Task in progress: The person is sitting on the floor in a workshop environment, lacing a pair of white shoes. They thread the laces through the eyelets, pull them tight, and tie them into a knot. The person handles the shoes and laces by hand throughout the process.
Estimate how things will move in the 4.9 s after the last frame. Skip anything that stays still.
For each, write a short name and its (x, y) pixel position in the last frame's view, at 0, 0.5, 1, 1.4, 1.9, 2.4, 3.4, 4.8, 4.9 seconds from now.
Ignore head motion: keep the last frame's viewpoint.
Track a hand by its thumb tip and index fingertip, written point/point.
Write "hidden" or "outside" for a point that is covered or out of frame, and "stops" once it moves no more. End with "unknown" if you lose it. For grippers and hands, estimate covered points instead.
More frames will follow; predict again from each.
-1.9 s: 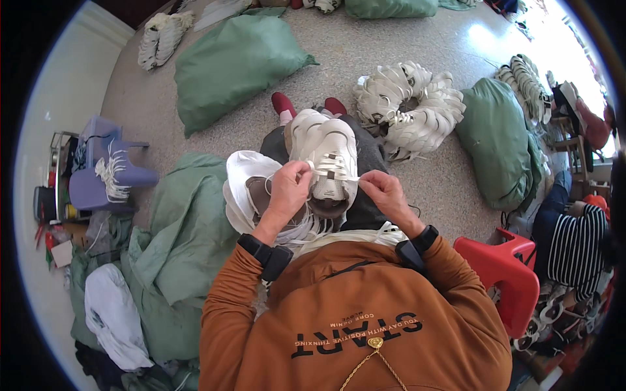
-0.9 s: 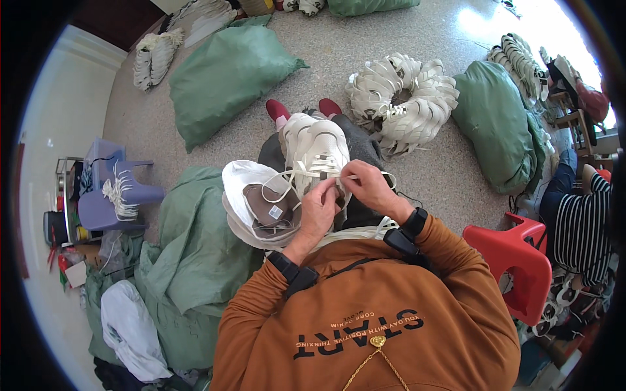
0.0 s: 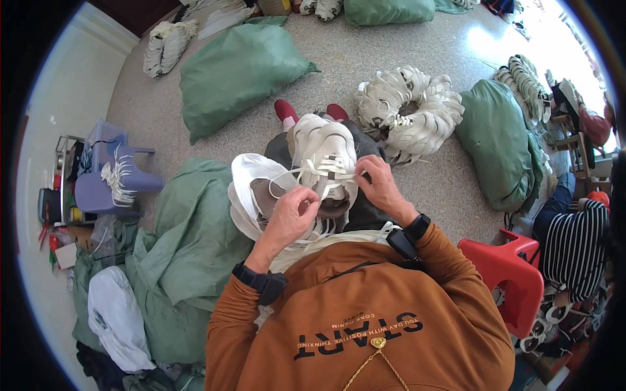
white shoelace: (328, 173) (330, 173) (317, 183) (323, 175) (328, 171) (321, 168) (332, 171) (332, 176) (332, 176)
left hand: (316, 203)/(315, 203) (324, 175)/(329, 176) (198, 239)/(201, 242) (304, 205)/(296, 196) (322, 185)/(318, 175) (316, 176)/(315, 174) (316, 168)/(317, 168) (234, 189)/(240, 177) (216, 188)/(221, 178)
right hand: (360, 174)/(360, 168) (347, 195)/(357, 189) (346, 191)/(352, 183) (347, 187)/(351, 176) (350, 175)/(351, 179) (325, 180)/(335, 176) (364, 186)/(368, 181) (447, 172)/(444, 192) (453, 177)/(447, 189)

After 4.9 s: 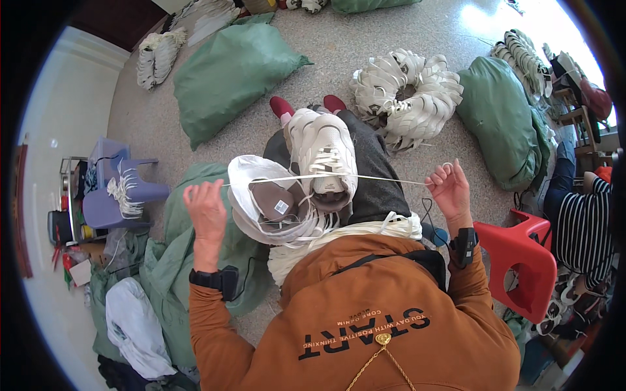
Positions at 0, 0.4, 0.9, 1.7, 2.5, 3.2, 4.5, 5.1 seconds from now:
left hand: (216, 192)/(220, 181) (213, 171)/(212, 169) (304, 180)/(303, 181) (308, 172)/(307, 172) (346, 189)/(343, 184) (335, 185)/(334, 185) (308, 221)/(308, 228) (326, 203)/(321, 203)
right hand: (456, 160)/(450, 174) (410, 170)/(404, 162) (330, 187)/(328, 185) (383, 190)/(383, 188) (358, 180)/(361, 179) (350, 188)/(354, 179) (344, 190)/(357, 185) (358, 175)/(354, 172)

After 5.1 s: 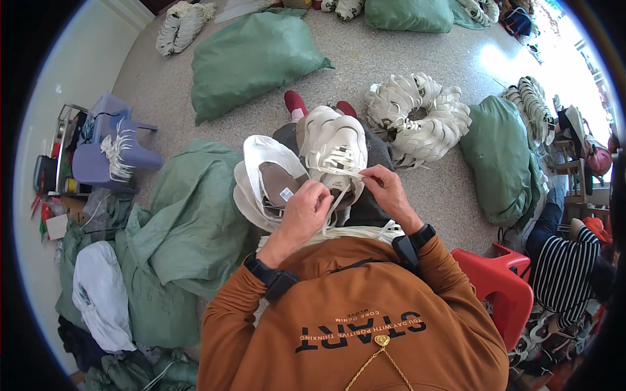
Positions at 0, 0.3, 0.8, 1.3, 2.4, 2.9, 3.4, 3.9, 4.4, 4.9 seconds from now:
left hand: (332, 199)/(328, 199) (348, 196)/(340, 193) (349, 200)/(341, 196) (346, 200)/(340, 199) (327, 184)/(322, 172) (323, 176)/(323, 171) (327, 176)/(321, 177) (326, 177)/(327, 180) (314, 164)/(313, 161) (330, 177)/(320, 166)
right hand: (365, 180)/(362, 177) (371, 173)/(365, 173) (359, 178)/(360, 183) (369, 188)/(372, 190) (349, 181)/(349, 176) (332, 177)/(333, 175) (395, 216)/(397, 217) (359, 201)/(361, 199) (367, 217)/(369, 218) (370, 184)/(371, 169)

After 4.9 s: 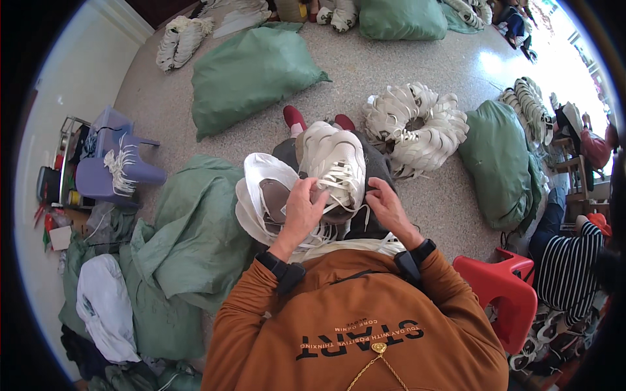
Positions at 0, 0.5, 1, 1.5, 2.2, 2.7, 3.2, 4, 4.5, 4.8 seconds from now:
white shoe upper: (338, 176) (329, 179) (306, 180) (275, 180) (286, 158) (288, 162) (306, 166) (306, 166) (306, 166) (281, 180)
white shoelace: (337, 183) (334, 183) (314, 191) hidden hidden hidden hidden hidden hidden hidden
white shoe upper: hidden hidden hidden (329, 156) (329, 156) (329, 162) (331, 178) (333, 166) (334, 165) (325, 165)
stack of laced white shoe uppers: (271, 208) (271, 208) (271, 208) (271, 208) (271, 208) (271, 208) (271, 208) (271, 208) (271, 208) (296, 228)
left hand: (327, 192)/(317, 181) (312, 213)/(307, 215) (308, 228)/(302, 224) (321, 266)/(319, 249) (316, 200)/(320, 183) (309, 180)/(303, 180) (311, 131)/(305, 132) (319, 120)/(323, 118) (321, 185)/(318, 175) (308, 228)/(294, 216)
right hand: (367, 197)/(367, 182) (365, 193)/(364, 194) (338, 173)/(330, 166) (298, 198)/(303, 201) (344, 204)/(325, 193) (349, 168)/(353, 154) (339, 192)/(335, 176) (348, 178)/(340, 169) (354, 153)/(352, 154) (332, 149)/(335, 144)

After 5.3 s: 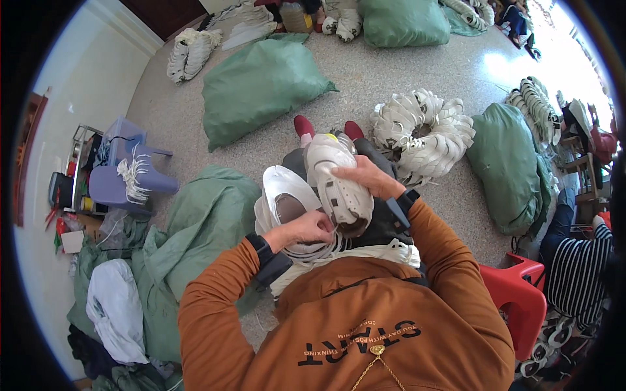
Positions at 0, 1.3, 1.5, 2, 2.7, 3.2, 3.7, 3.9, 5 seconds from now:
white shoe upper: (292, 202) (241, 225) (249, 207) (249, 206) (248, 201) stops
white shoelace: hidden hidden hidden hidden hidden (360, 253) (361, 249) (352, 236) (351, 227)
stack of laced white shoe uppers: (300, 239) (293, 239) (286, 235) (278, 235) (267, 235) (277, 229) stops
stack of unlaced white shoe uppers: (326, 152) (311, 168) (308, 163) (309, 161) (304, 159) stops
left hand: (333, 241)/(329, 234) (290, 233)/(281, 228) (319, 221)/(308, 199) (326, 213)/(314, 187) (312, 223)/(311, 196) (347, 253)/(349, 236) (331, 256)/(330, 261) (302, 249)/(303, 244) (301, 220)/(302, 219)
right hand: (335, 169)/(333, 167) (363, 159)/(355, 153) (354, 161)/(347, 158) (359, 217)/(370, 193) (373, 255)/(375, 254) (383, 251)/(383, 249) (393, 236)/(389, 237) (395, 235)/(394, 230) (398, 247)/(397, 255)

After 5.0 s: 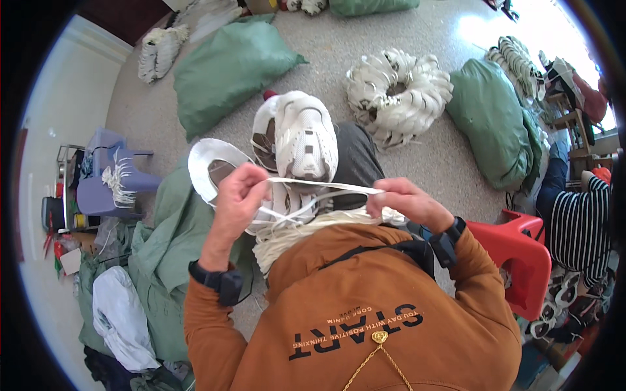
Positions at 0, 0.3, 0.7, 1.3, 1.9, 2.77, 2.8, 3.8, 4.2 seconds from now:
white shoelace: (323, 185) (357, 182) (357, 198) (354, 194) (350, 189) (331, 177) (329, 177) (334, 153) (350, 153)
left hand: (270, 185)/(271, 183) (264, 218)/(263, 216) (316, 176)/(306, 172) (328, 175)/(325, 161) (333, 177)/(329, 157) (317, 161)/(315, 162) (314, 162)/(314, 165) (341, 129)/(354, 133) (307, 201)/(315, 209)
right hand: (377, 201)/(378, 211) (459, 139)/(458, 162) (388, 138)/(382, 139) (336, 157)/(335, 161) (336, 150)/(338, 147) (328, 159)/(333, 152) (327, 158)/(332, 150) (322, 203)/(320, 215) (411, 128)/(403, 130)

